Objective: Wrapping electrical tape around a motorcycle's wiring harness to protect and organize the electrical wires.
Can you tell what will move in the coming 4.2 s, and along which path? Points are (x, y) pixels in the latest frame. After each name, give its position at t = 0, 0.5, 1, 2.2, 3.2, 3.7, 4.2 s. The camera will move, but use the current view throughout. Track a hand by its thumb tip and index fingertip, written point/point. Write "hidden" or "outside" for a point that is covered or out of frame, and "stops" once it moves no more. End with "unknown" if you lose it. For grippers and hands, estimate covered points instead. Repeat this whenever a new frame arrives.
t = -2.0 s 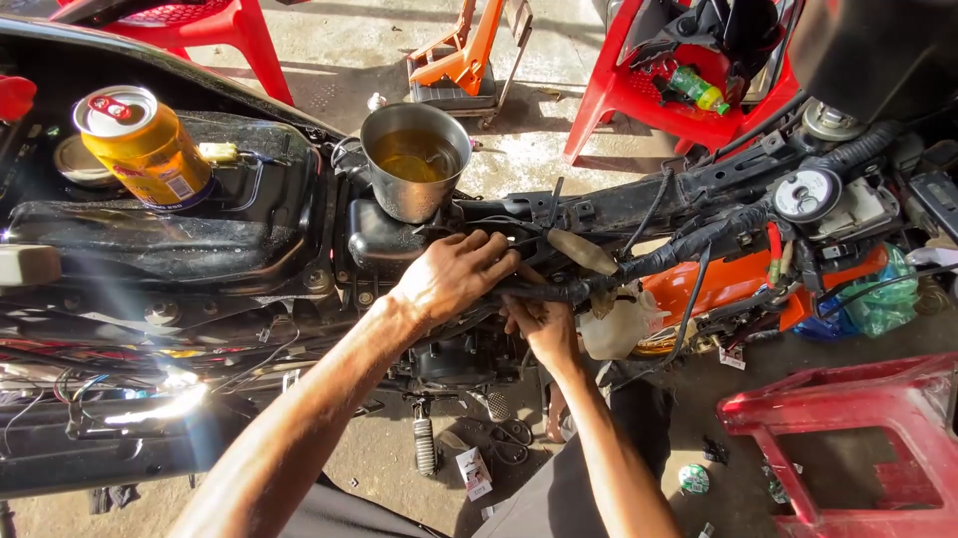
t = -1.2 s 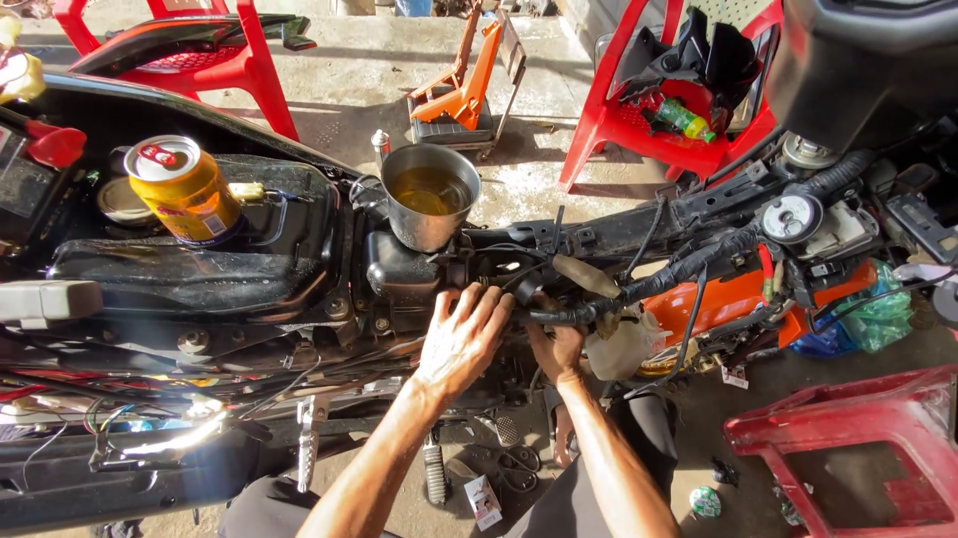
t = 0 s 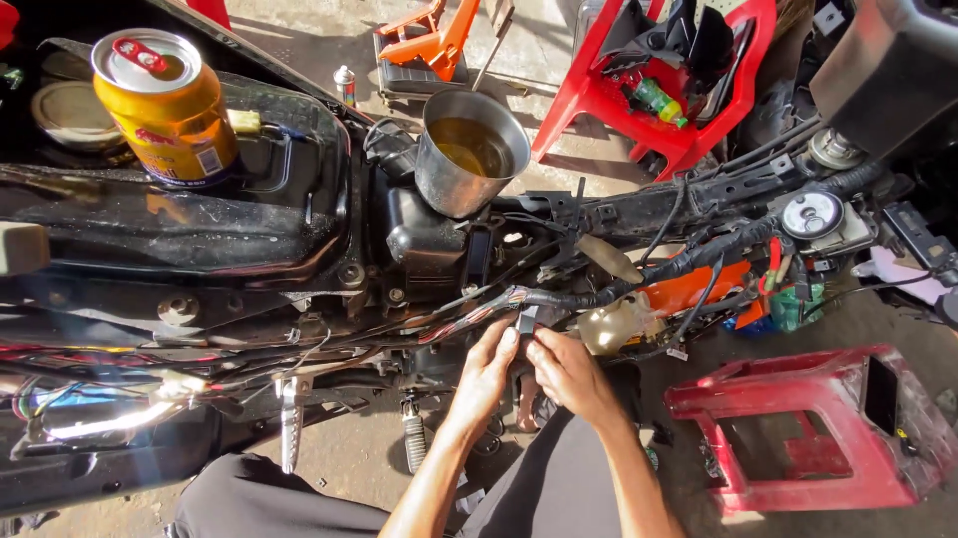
roll of black electrical tape: hidden hidden hidden hidden (492, 440) (538, 494) (444, 534)
strip of black electrical tape: hidden hidden hidden hidden hidden (596, 410) (581, 434)
left hand: (518, 329)/(524, 317) (523, 352)/(531, 343) (517, 341)/(529, 355) (518, 454)/(534, 450) (525, 462)/(470, 380) (532, 517)/(533, 500) outside
right hand: (532, 342)/(531, 359) (547, 301)/(547, 285) (533, 300)/(536, 317) (525, 308)/(528, 305) (506, 424)/(500, 423) (626, 377)/(621, 374) (710, 368)/(704, 354)

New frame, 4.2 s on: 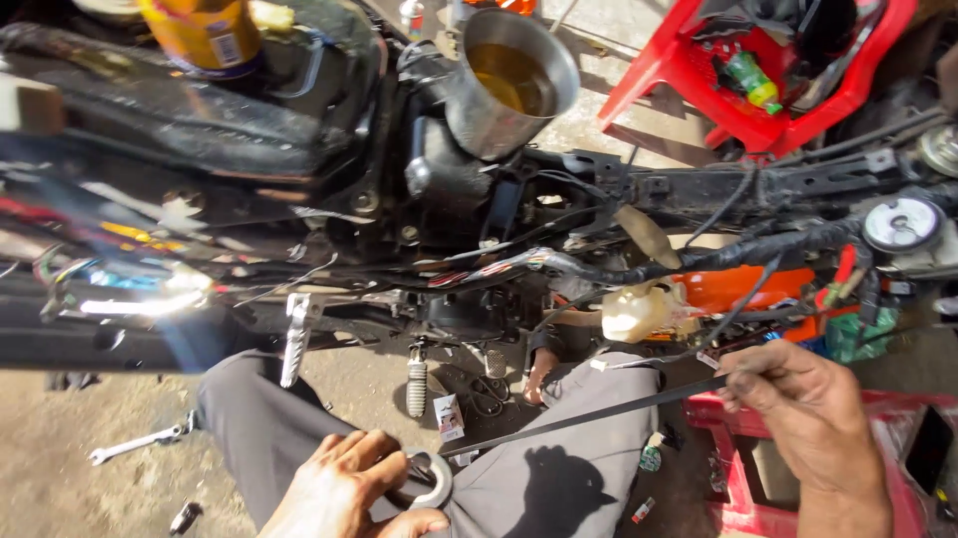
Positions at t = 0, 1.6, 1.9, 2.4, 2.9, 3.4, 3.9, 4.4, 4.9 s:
roll of black electrical tape: (424, 481) outside (65, 15) (79, 31) stops
strip of black electrical tape: (581, 418) hidden hidden (606, 357) (538, 305) (547, 279) stops
left hand: (438, 526)/(399, 494) outside (148, 55)/outside (617, 382)/(618, 332) (527, 311)/(528, 308) (550, 274)/(562, 278) (553, 268)/(569, 275) (553, 276)/(567, 281) (541, 293)/(548, 292)

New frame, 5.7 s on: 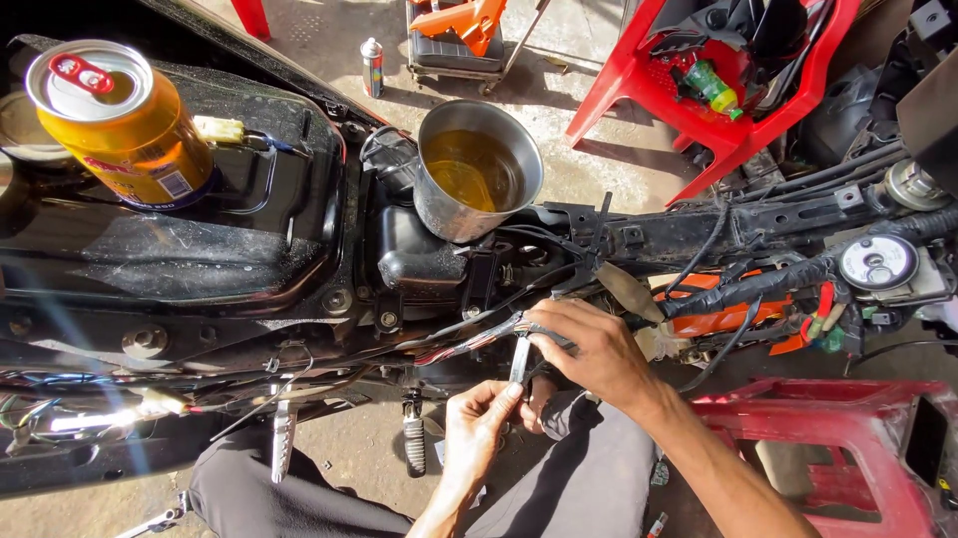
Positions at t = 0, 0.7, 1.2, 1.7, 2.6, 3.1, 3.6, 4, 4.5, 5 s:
strip of black electrical tape: (519, 360) hidden hidden hidden hidden hidden hidden (538, 339) (543, 336) (530, 352)
left hand: (521, 386)/(530, 403) (554, 279)/(555, 299) (586, 264)/(561, 277) (497, 357)/(504, 342) (526, 352)/(520, 321) (521, 346)/(518, 325) (524, 350)/(513, 324) (541, 350)/(540, 327) (548, 353)/(553, 337) (529, 382)/(536, 388)
right hand: (539, 333)/(528, 315) (540, 326)/(535, 321) (546, 315)/(533, 310) (539, 327)/(540, 314) (543, 343)/(541, 313) (544, 350)/(553, 310) (537, 331)/(555, 301) (544, 336)/(550, 307) (558, 343)/(557, 319) (539, 329)/(539, 308)

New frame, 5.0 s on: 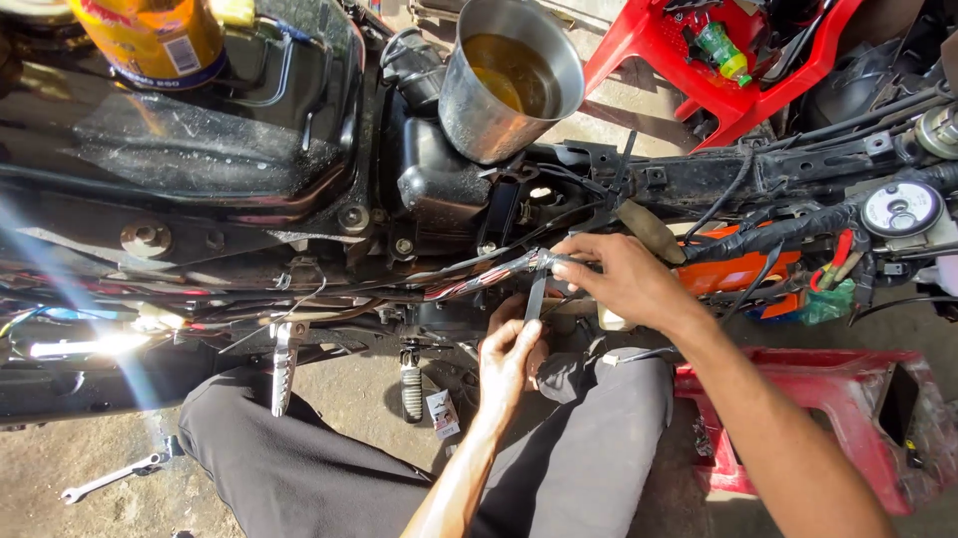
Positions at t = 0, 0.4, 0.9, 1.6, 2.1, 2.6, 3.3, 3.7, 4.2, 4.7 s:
left hand: (534, 325)/(541, 333) (553, 323)/(529, 349) (585, 213)/(572, 229) (599, 201)/(561, 194) (623, 185)/(567, 202) (547, 305)/(540, 272) (515, 292)/(514, 282) (498, 305)/(499, 292) (531, 288)/(537, 288) (545, 301)/(550, 309)
right hand: (551, 267)/(550, 248) (558, 270)/(548, 250) (554, 270)/(556, 262) (552, 253)/(557, 257) (562, 248)/(559, 259) (552, 281)/(555, 268) (551, 290)/(560, 243) (528, 289)/(540, 302) (528, 314)/(544, 313) (554, 258)/(545, 273)

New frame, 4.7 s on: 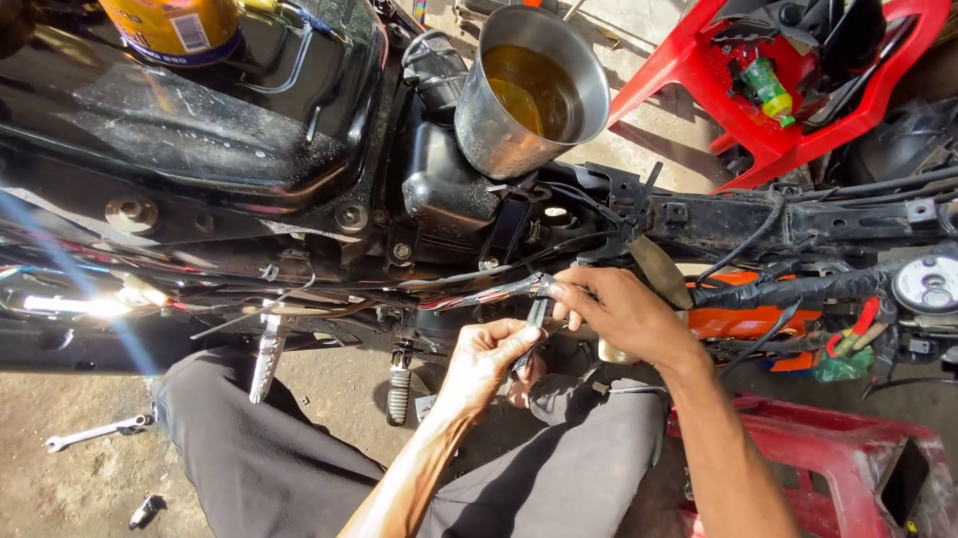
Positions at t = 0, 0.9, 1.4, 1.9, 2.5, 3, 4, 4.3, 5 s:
strip of black electrical tape: (536, 315) (520, 285) hidden hidden hidden hidden (512, 277) (511, 284) hidden
black-wrapped wiring harness: (561, 287) (555, 289) (561, 287) (578, 287) (574, 291) (588, 290) (539, 276) (536, 281) (564, 283)
left hand: (543, 330)/(547, 338) (504, 253)/(537, 274) (518, 319)/(530, 298) (529, 286)/(559, 259) (523, 299)/(522, 254) (527, 297)/(540, 268) (526, 290)/(515, 269) (525, 287)/(506, 281) (524, 299)/(533, 282)
right hand: (559, 285)/(548, 299) (556, 303)/(549, 275) (559, 295)/(556, 275) (561, 293)/(566, 277) (562, 300)/(563, 277) (545, 305)/(523, 299) (528, 264)/(524, 279) (519, 267)/(524, 270) (556, 289)/(553, 265)

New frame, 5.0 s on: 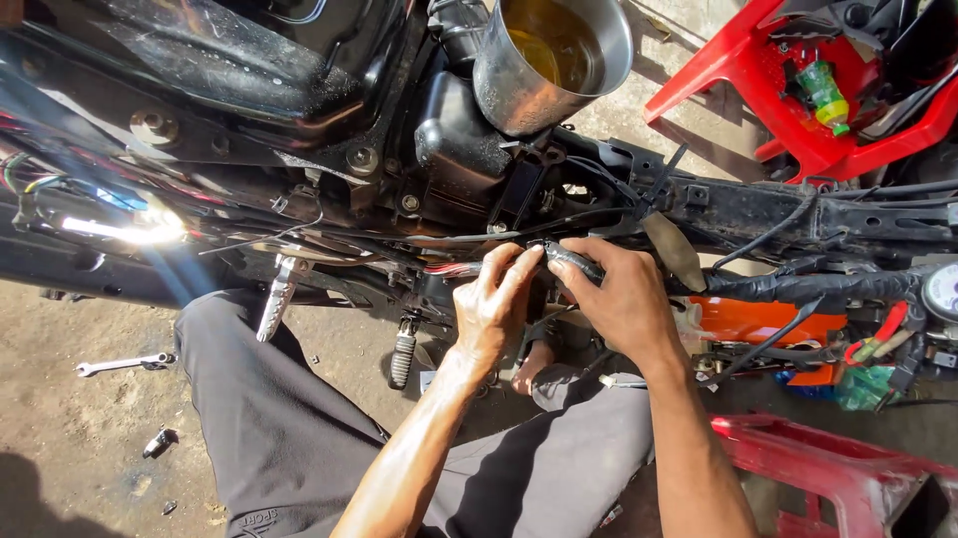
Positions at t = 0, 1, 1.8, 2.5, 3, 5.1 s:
roll of black electrical tape: outside outside outside (524, 378) (519, 408) hidden
black-wrapped wiring harness: (572, 260) (546, 263) (557, 260) (574, 261) stops
left hand: (529, 271)/(540, 254) (394, 327)/(390, 294) outside (519, 416)/(530, 395) (510, 440)/(522, 423) unknown
right hand: (562, 262)/(562, 240) (536, 282)/(529, 246) (549, 289)/(542, 233) (549, 413)/(550, 391) (560, 415)/(568, 419) (820, 415)/(814, 417)

